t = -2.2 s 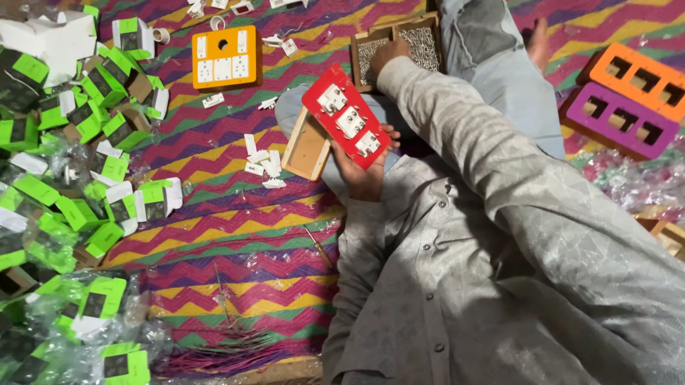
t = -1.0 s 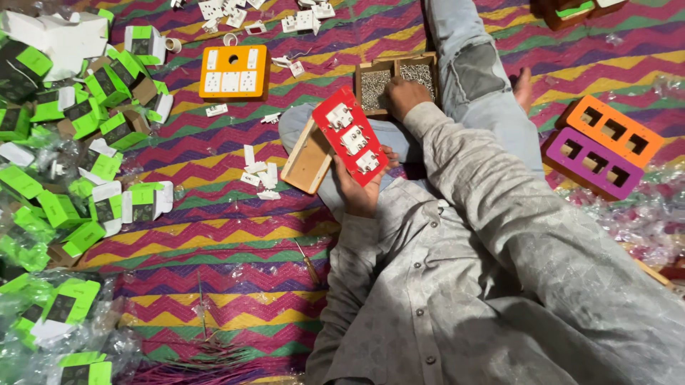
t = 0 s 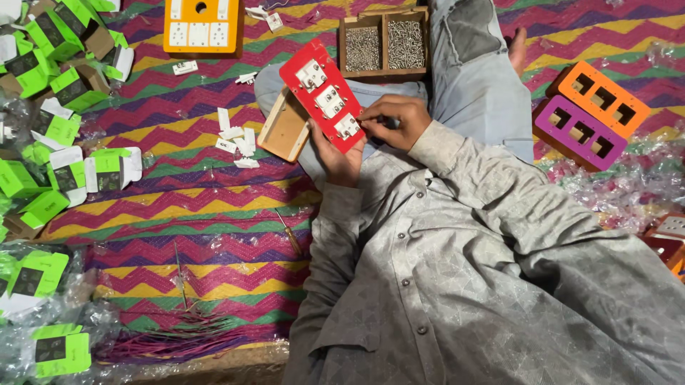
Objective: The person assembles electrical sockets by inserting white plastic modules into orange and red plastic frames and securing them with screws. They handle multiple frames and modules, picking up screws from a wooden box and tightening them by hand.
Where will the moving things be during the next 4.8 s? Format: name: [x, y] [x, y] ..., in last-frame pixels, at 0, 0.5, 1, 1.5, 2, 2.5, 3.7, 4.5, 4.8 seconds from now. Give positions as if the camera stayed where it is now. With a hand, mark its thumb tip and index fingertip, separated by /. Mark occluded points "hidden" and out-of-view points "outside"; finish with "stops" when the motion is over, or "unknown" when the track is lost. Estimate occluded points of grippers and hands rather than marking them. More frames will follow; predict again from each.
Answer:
red faceplate with white sockets: [325, 97] [326, 97] [324, 99] [319, 100] [318, 102] [320, 103] [356, 92] [367, 106] [363, 84]
left hand: [306, 122]/[332, 98] [305, 121]/[332, 96] [303, 120]/[337, 97] [299, 128]/[321, 102] [298, 121]/[329, 94] [318, 114]/[348, 102] [379, 126]/[366, 108] [361, 122]/[365, 134] [379, 124]/[366, 108]
right hand: [367, 126]/[361, 117] [366, 126]/[359, 118] [366, 131]/[363, 121] [365, 142]/[353, 116] [365, 143]/[367, 135] [363, 147]/[373, 129] [364, 136]/[368, 82] [381, 147]/[376, 83] [370, 95]/[356, 46]

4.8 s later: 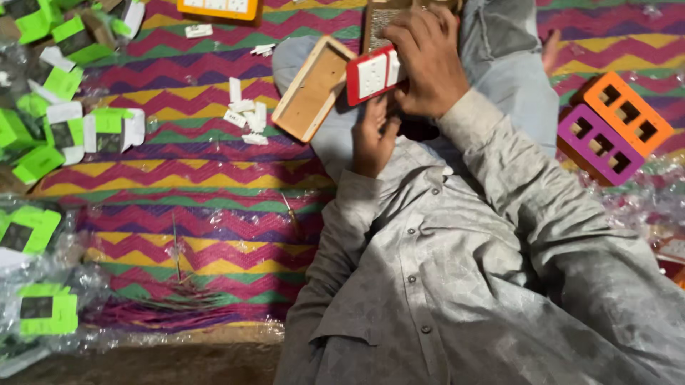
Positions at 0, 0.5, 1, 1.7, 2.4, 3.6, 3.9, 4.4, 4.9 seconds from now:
red faceplate with white sockets: [385, 71] [310, 94] [342, 85] [558, 28] [554, 43] hidden hidden hidden hidden
shallow wooden back box: [314, 89] hidden hidden [554, 37] [556, 45] hidden hidden hidden hidden
orange three-slot faceplate: [628, 112] [628, 112] [628, 112] [628, 112] [628, 112] [628, 112] [626, 120] [628, 118] [661, 124]
orange-sided wooden back box: hidden hidden hidden hidden hidden hidden [564, 101] [567, 96] [613, 121]
left hand: [395, 115]/[383, 97] [408, 141]/[402, 137] [411, 134]/[404, 128] [409, 139]/[408, 127] [408, 140]/[405, 129] [401, 139]/[401, 128] stops
right hand: [391, 83]/[384, 29] [297, 93]/[280, 90] [373, 92]/[341, 53] [538, 50]/[582, 30] [534, 53]/[572, 42] [605, 96]/[643, 78] [623, 114]/[646, 120] [627, 139]/[641, 145] [631, 111]/[613, 115]

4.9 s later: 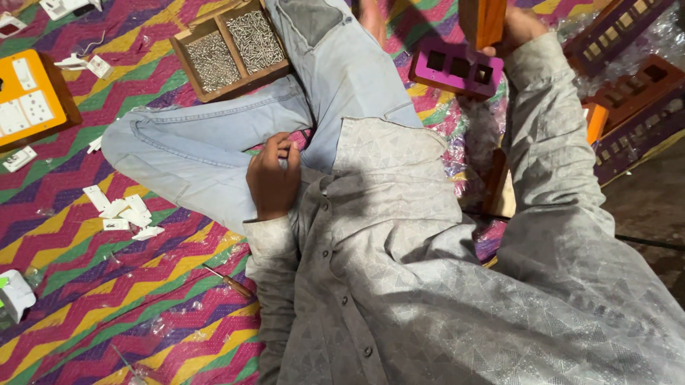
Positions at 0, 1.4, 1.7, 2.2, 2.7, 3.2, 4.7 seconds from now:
orange three-slot faceplate: [491, 21] [260, 149] [243, 157] [237, 164] [223, 181] [224, 122] [248, 132]
orange-sided wooden back box: [473, 21] [263, 151] [250, 156] [243, 161] [227, 173] [233, 168] [216, 183]
left hand: [294, 146]/[287, 135] [250, 149]/[215, 134] [237, 157]/[201, 153] [233, 165]/[200, 153] [282, 166]/[201, 160] [275, 161]/[205, 157] [197, 138]/[165, 126]
right hand: [481, 6]/[470, 16] [307, 115]/[294, 76] [300, 111]/[289, 80] [293, 112]/[278, 78] [286, 113]/[278, 95] [307, 67]/[306, 60] [305, 74]/[295, 67]

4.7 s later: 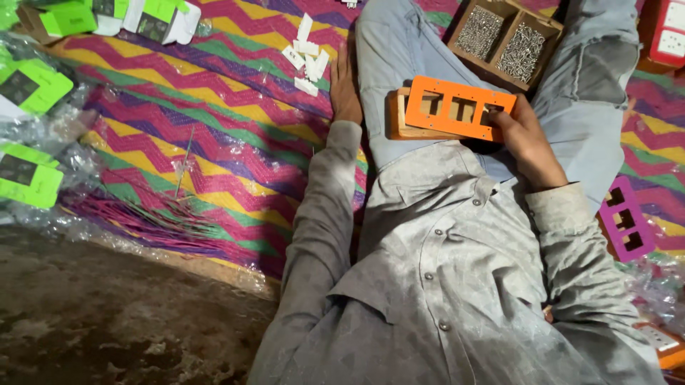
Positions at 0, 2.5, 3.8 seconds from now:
orange three-slot faceplate: [461, 109] [460, 149] [460, 149]
handful of white modules: hidden [361, 52] [363, 76]
left hand: [372, 67]/[363, 37] [242, 192]/[212, 190] [246, 183]/[218, 180]
right hand: [497, 112]/[493, 100] [367, 40]/[349, 11] [370, 57]/[354, 25]

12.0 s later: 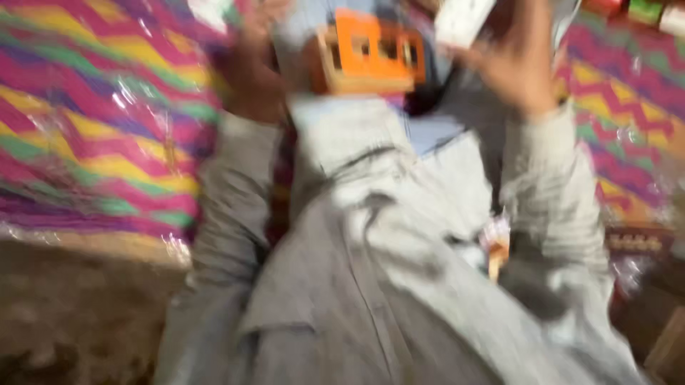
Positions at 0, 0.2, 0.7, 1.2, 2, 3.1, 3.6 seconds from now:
orange three-slot faceplate: [380, 46] [386, 52] [381, 26] [440, 105] [440, 125] [459, 147] [450, 198]
orange-sided wooden back box: [359, 73] [359, 73] [359, 73] [359, 73] [359, 73] [194, 24] hidden
white five-pin socket module: [462, 19] [460, 86] [447, 104] [403, 109] [405, 123] [435, 137] [422, 188]
left hand: [314, 58]/[281, 12] [364, 72]/[344, 5] [365, 70]/[342, 8] [403, 139]/[400, 63] [395, 156]/[401, 76] [211, 79]/[132, 21] unknown
right hand: [446, 51]/[473, 3] [436, 112]/[461, 58] [421, 129]/[445, 78] [403, 134]/[405, 79] [416, 155]/[436, 80] [427, 158]/[465, 113] [424, 210]/[459, 159]

